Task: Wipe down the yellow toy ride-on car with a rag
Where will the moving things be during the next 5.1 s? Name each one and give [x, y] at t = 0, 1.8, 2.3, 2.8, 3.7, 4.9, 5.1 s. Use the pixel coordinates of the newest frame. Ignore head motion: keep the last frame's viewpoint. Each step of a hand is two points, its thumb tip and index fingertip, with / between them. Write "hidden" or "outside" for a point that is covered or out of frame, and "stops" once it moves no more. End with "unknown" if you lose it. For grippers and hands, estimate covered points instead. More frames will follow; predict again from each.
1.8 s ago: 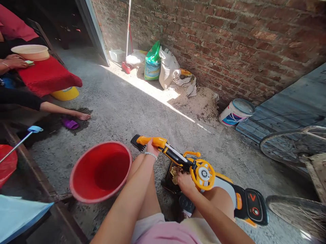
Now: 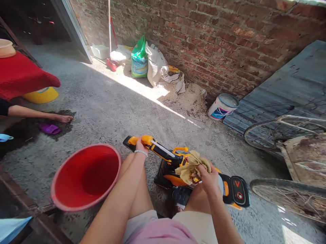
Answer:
yellow-beige rag: [194, 169] [188, 156] [202, 169] [191, 161] [190, 172] [205, 169] [199, 168]
right hand: [198, 164]/[199, 160] [187, 160]/[186, 153] [204, 169]/[201, 164] [190, 160]/[190, 160] [191, 181]/[189, 177] [206, 170]/[206, 165] [195, 171]/[196, 165]

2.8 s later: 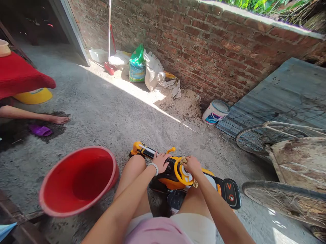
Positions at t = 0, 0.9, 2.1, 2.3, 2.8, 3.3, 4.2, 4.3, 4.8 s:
yellow-beige rag: [185, 163] [184, 174] [199, 171] [193, 170] [195, 162] [192, 177] [187, 173] [187, 177] [197, 176]
right hand: [184, 162]/[185, 162] [185, 182]/[183, 179] [199, 171]/[200, 166] [189, 172]/[190, 167] [193, 163]/[192, 158] [190, 179]/[191, 172] [174, 175]/[171, 164] [173, 183]/[169, 170] [196, 178]/[196, 171]

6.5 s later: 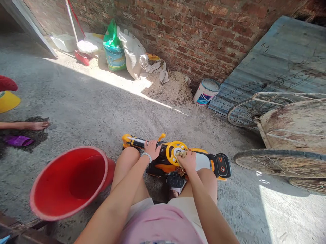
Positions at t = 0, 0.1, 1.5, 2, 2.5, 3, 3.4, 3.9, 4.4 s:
yellow-beige rag: [181, 155] [181, 155] [176, 154] [176, 154] [177, 152] [179, 150] [183, 156] [179, 157] [187, 159]
right hand: [179, 156]/[185, 154] [179, 156]/[185, 153] [178, 154]/[179, 152] [179, 156]/[178, 151] unknown

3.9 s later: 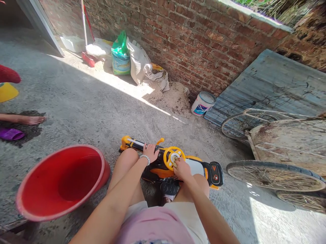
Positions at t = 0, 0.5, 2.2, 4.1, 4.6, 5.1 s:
yellow-beige rag: [176, 162] [183, 165] [153, 152] [174, 161] [176, 167] [196, 153]
left hand: [158, 150]/[157, 148] [157, 150]/[157, 149] [156, 158]/[158, 149] [156, 153]/[157, 149] [156, 152]/[156, 149] [161, 159]/[164, 148]
right hand: [174, 167]/[174, 166] [181, 163]/[181, 164] [155, 159]/[152, 152] [180, 149]/[178, 147] [180, 169]/[181, 167] [203, 152]/[202, 150]

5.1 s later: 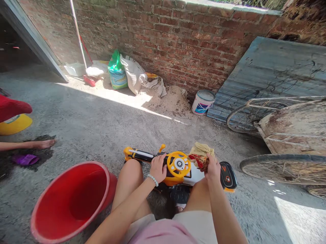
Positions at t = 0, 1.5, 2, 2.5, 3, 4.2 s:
yellow-beige rag: [201, 156] [170, 157] [187, 160] [181, 158] [182, 154] [175, 176]
left hand: [164, 167]/[167, 155] [174, 171]/[172, 171] [174, 170]/[173, 170] [174, 171]/[173, 171] [174, 170]/[173, 171] [176, 169]/[173, 170]
right hand: [206, 154]/[206, 152] [173, 158]/[170, 155] [188, 166]/[188, 164] [184, 162]/[181, 154] [185, 161]/[180, 157] [173, 180]/[173, 172]

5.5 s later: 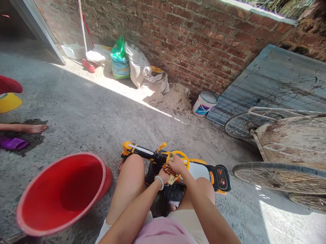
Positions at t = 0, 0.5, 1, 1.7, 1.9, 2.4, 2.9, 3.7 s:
yellow-beige rag: [171, 170] [167, 166] [164, 162] [169, 151] [169, 168] [188, 159] [185, 170] [177, 168]
left hand: [176, 172]/[173, 166] [174, 171]/[171, 169] [174, 168]/[172, 167] [172, 168]/[169, 167] [171, 171]/[171, 165] [171, 162]/[171, 163] [170, 163]/[171, 163] unknown

